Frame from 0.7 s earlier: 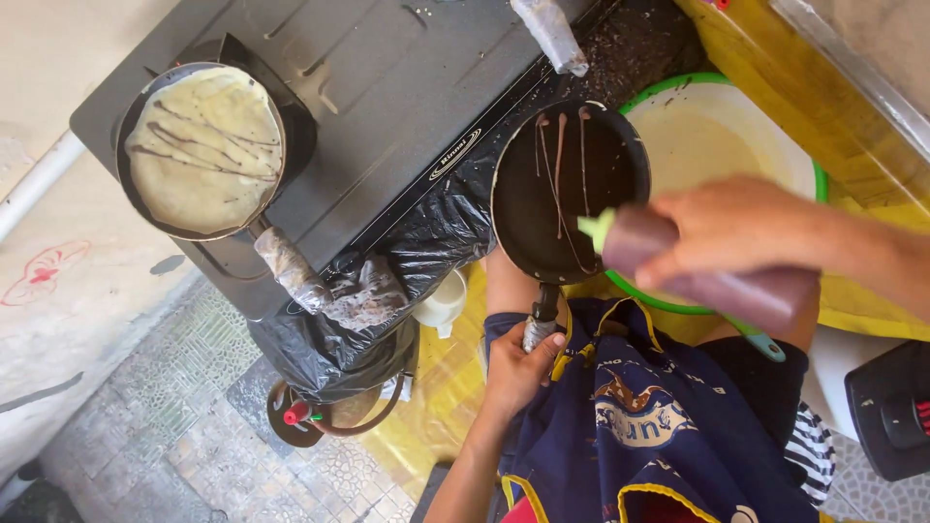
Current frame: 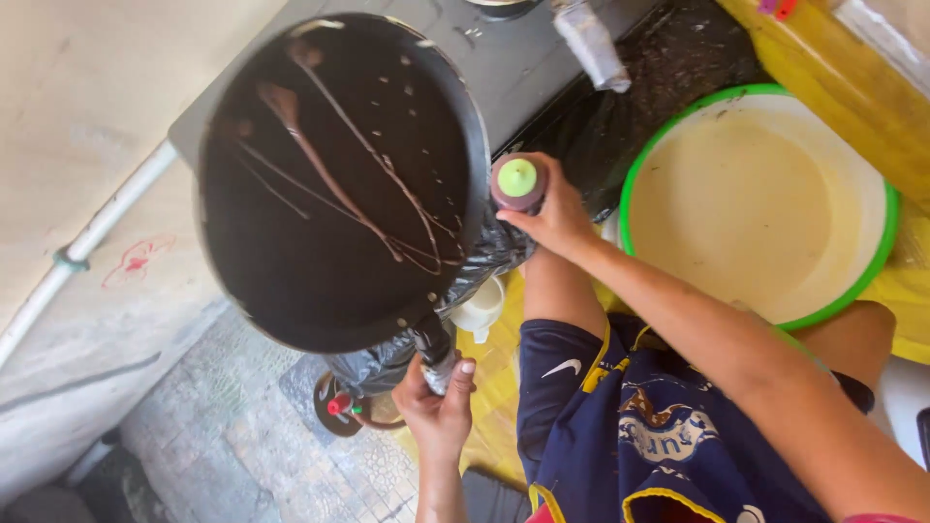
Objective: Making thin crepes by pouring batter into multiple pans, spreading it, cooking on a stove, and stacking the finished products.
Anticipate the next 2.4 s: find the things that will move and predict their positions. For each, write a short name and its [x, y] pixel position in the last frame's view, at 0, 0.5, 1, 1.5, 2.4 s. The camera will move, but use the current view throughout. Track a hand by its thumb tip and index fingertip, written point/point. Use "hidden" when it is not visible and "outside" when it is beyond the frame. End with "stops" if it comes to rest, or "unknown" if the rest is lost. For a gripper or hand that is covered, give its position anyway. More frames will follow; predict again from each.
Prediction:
black frying pan with chocolate drizzle: [343, 185] [678, 219] [698, 203] [736, 210] [761, 148]
ladle with green handle: [777, 334] [770, 329] [895, 296] [882, 274] [918, 262]
left hand: [469, 360]/[460, 361] [613, 333]/[586, 342] [605, 293]/[569, 298] [651, 267]/[630, 294] [694, 289]/[687, 311]
right hand: [508, 218]/[529, 156] [782, 341]/[792, 348] outside [925, 355]/[914, 313] outside

